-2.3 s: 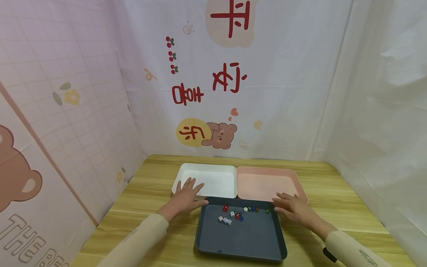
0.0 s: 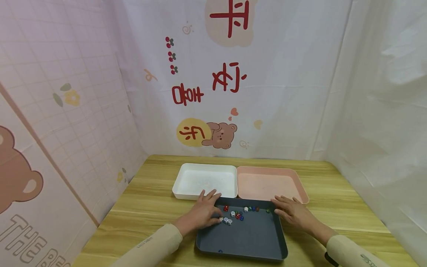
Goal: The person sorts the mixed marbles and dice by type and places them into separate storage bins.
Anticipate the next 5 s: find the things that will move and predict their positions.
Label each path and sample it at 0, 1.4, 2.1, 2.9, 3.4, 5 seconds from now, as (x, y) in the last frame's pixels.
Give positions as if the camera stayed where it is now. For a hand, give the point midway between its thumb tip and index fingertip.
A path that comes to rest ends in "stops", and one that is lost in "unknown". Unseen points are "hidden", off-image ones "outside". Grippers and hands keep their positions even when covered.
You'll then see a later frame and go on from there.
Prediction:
white die: (221, 219) (213, 187) (210, 180) (209, 185) stops
left hand: (222, 221) (213, 190) (211, 182) (209, 181) (211, 182) (225, 219)

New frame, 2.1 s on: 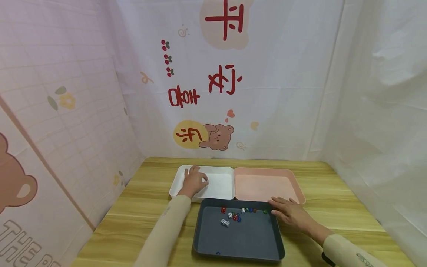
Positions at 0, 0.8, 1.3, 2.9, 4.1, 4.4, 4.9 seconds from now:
white die: (223, 221) (223, 221) (223, 221) (223, 221) (223, 221) (223, 217) (220, 210)
left hand: (208, 184) (206, 183) (209, 184) (223, 220) (224, 223) (224, 220) (220, 212)

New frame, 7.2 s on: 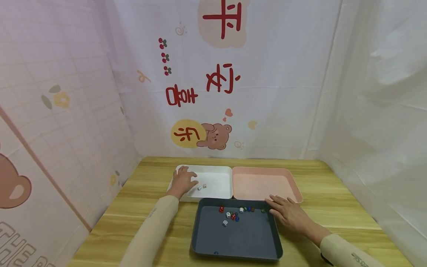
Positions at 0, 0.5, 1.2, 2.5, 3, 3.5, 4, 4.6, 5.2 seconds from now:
left hand: (197, 180) (199, 182) (206, 189) (221, 211) (222, 212) (222, 213) (223, 213) (221, 212) (219, 209)

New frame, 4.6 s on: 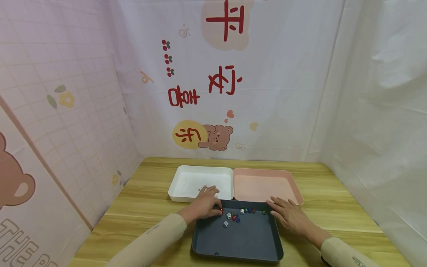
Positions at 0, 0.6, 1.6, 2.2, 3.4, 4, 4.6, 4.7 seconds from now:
red die: (221, 211) (220, 208) (217, 200) (215, 190) (194, 177) (196, 182) stops
left hand: (221, 213) (220, 210) (218, 203) (215, 193) (194, 181) (196, 178) (212, 187) (214, 189)

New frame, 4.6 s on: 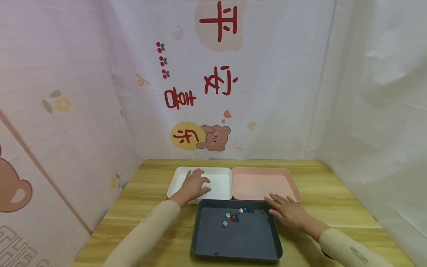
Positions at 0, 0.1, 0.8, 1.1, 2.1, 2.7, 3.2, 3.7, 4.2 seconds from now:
white die: (225, 224) (225, 224) (225, 224) (225, 224) (225, 224) (225, 224) (225, 222) (226, 214) (220, 197)
left hand: (210, 188) (212, 190) (218, 203) (221, 208) (227, 226) (227, 227) (227, 225) (227, 216) (220, 199)
right hand: (269, 206) (269, 206) (264, 195) (264, 195) unknown

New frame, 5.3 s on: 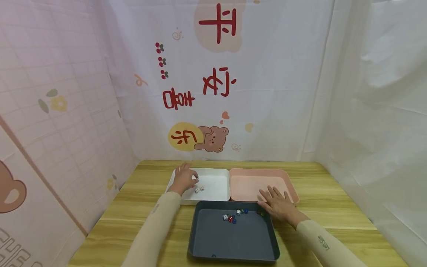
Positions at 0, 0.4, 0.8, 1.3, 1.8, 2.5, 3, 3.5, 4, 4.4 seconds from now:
left hand: (198, 181) (198, 182) (197, 182) (201, 183) (207, 187) (221, 201) (226, 212) (227, 218) stops

